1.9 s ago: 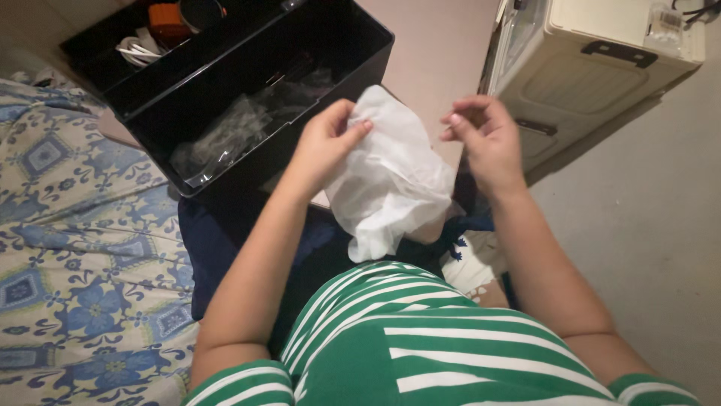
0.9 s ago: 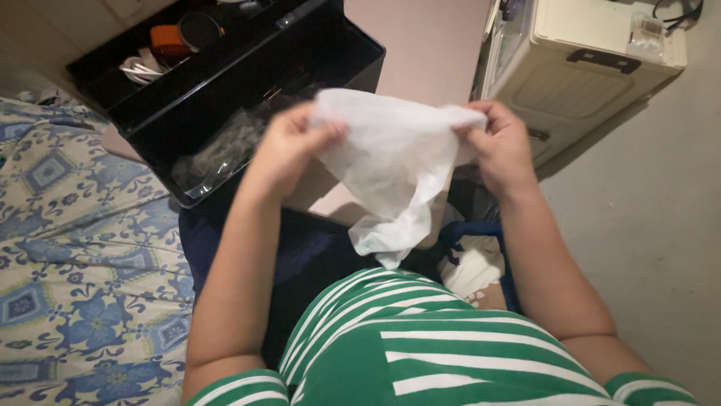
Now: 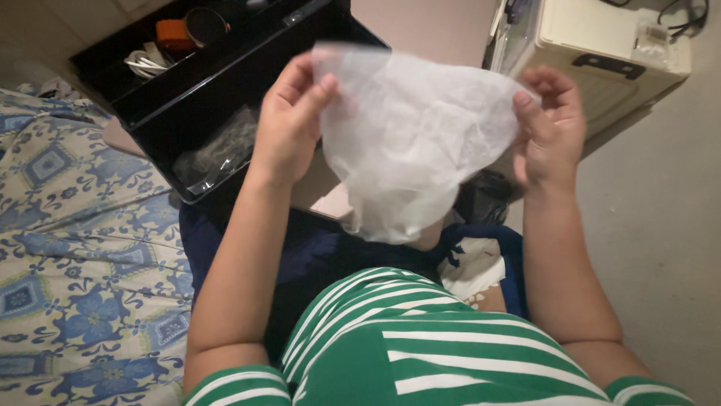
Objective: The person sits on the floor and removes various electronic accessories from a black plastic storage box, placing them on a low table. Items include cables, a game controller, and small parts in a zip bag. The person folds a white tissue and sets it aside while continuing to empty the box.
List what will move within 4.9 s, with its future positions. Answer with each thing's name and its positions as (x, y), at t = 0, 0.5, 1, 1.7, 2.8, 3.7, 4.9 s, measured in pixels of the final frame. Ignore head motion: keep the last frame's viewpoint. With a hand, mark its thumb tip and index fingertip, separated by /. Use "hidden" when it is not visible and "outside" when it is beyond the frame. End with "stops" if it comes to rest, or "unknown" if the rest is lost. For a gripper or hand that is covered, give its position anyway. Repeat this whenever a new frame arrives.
white tissue: (411, 135) (420, 135) (423, 167) (452, 165) (423, 158) (417, 164) (429, 168)
left hand: (335, 81)/(338, 58) (375, 107)/(373, 79) (426, 137)/(403, 104) (416, 195)/(402, 175) (367, 130)/(366, 104) (307, 210)/(315, 187) (358, 197)/(360, 168)
right hand: (520, 96)/(540, 75) (475, 120)/(534, 60) (450, 133)/(456, 130) (484, 138)/(482, 132) (489, 114)/(481, 120) (484, 133)/(495, 118) (509, 127)/(511, 126)

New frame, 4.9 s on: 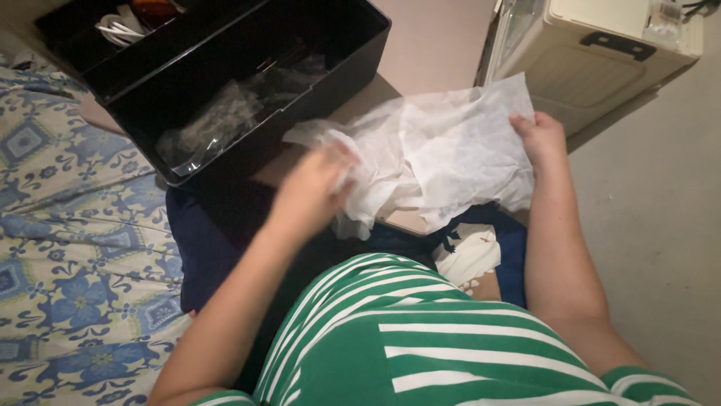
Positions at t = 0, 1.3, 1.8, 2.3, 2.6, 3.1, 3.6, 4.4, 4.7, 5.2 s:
white tissue: (428, 158) (398, 173) (409, 165) (438, 181) (434, 191) (433, 188) (437, 194) (372, 168) (348, 151) (385, 138)
left hand: (354, 187)/(357, 157) (344, 148)/(342, 150) (364, 143)/(366, 132) (428, 156)/(428, 112) (424, 152)/(429, 97) (418, 144)/(431, 108) (435, 149)/(441, 147) (275, 83)/(275, 82) (226, 66)/(229, 66) (260, 78)/(261, 78)
right hand: (511, 116)/(514, 115) (416, 147)/(421, 140) (463, 116)/(466, 109) (472, 152)/(468, 135) (448, 137)/(449, 130) (442, 131)/(440, 128) (455, 131)/(451, 126) (471, 163)/(490, 151) (486, 179)/(488, 170) (526, 106)/(538, 94)

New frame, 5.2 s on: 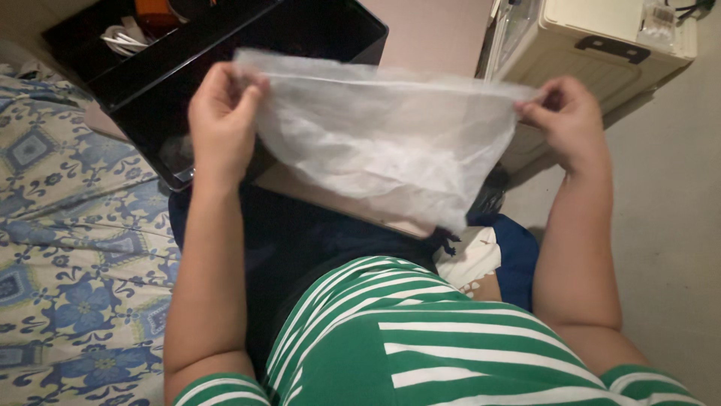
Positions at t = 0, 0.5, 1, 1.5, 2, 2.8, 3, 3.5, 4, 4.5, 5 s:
white tissue: (383, 138) (399, 119) (398, 137) (386, 159) (384, 161) (376, 171) (383, 172) (385, 166) (382, 173) (399, 184) (461, 106)
left hand: (260, 81)/(261, 81) (250, 68)/(258, 74) (253, 78)/(263, 86) (274, 139)/(283, 137) (281, 189)/(287, 178) (291, 225)/(292, 212) (296, 198)/(281, 188) (379, 185)/(370, 149) (331, 177)/(319, 167) (327, 184)/(329, 170) (379, 182)/(387, 173)
right hand: (523, 104)/(535, 92) (554, 77)/(553, 74) (536, 79)/(540, 83) (507, 101)/(499, 97) (477, 111)/(477, 108) (497, 125)/(495, 141) (501, 99)/(503, 106) (398, 153)/(424, 119) (453, 127)/(470, 108) (472, 137)/(472, 136) (600, 78)/(607, 68)

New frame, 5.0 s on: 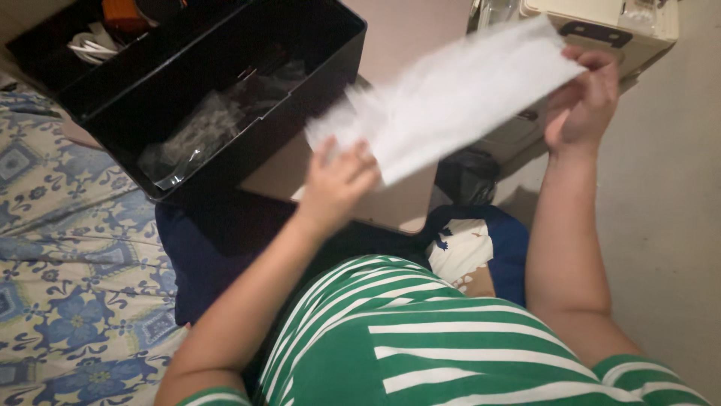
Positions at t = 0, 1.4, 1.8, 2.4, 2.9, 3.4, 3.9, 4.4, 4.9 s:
white tissue: (445, 101) (388, 143) (370, 158) (385, 156) (380, 169) (392, 128) (390, 161) (378, 157) (379, 126)
left hand: (365, 181)/(373, 172) (339, 163)/(347, 128) (362, 183)/(367, 154) (351, 191)/(351, 163) (365, 168)/(354, 88) (369, 133)/(368, 115) (355, 141)/(364, 136) (356, 153)/(355, 138) (376, 140)/(375, 130)
right hand: (581, 69)/(588, 59) (362, 206)/(355, 196) (382, 161)/(376, 135) (419, 127)/(432, 109) (403, 152)/(407, 142) (420, 138)/(409, 104) (416, 152)/(417, 149) (411, 137)/(403, 124) (391, 136)/(383, 116)

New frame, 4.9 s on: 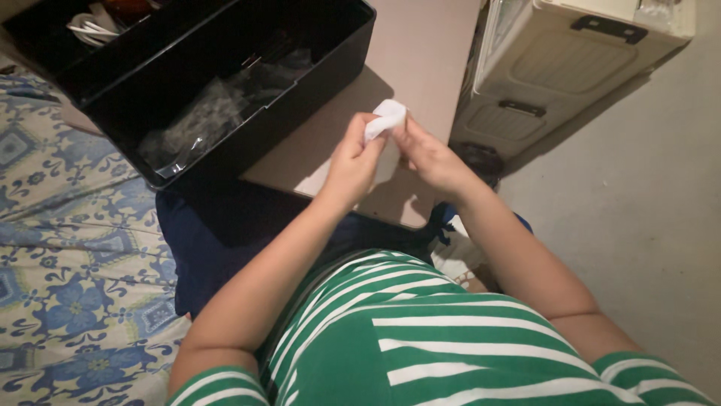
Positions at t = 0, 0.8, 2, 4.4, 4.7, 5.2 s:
white tissue: (385, 120) (404, 134) (403, 146) (407, 148) (412, 143) (414, 140)
black cable with plug: hidden hidden hidden hidden (435, 41) (422, 77)
left hand: (382, 134)/(381, 124) (400, 141)/(383, 100) (263, 56)/(262, 35) unknown
right hand: (397, 130)/(389, 110) (416, 121)/(406, 112) (398, 134)/(396, 129) (403, 137)/(398, 133) (409, 133)/(401, 132) (413, 127)/(403, 125)

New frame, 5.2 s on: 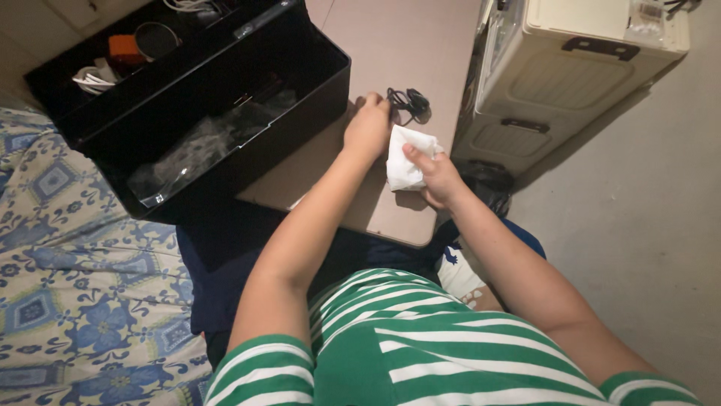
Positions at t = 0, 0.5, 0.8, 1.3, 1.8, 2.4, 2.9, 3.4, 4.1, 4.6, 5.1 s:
coiled white cable: (187, 5) (187, 5) (187, 5) (187, 5) (187, 5) (187, 5) (187, 5) (187, 5) outside (364, 142) (365, 134)
left hand: (392, 120)/(389, 107) (382, 97)/(375, 81) (270, 23)/(262, 12) outside/(245, 1) (320, 21)/(315, 22) (387, 138)/(395, 113) (323, 100)/(325, 82) (169, 20)/outside (181, 6)/(171, 0) (371, 151)/(370, 126) (378, 163)/(374, 149)

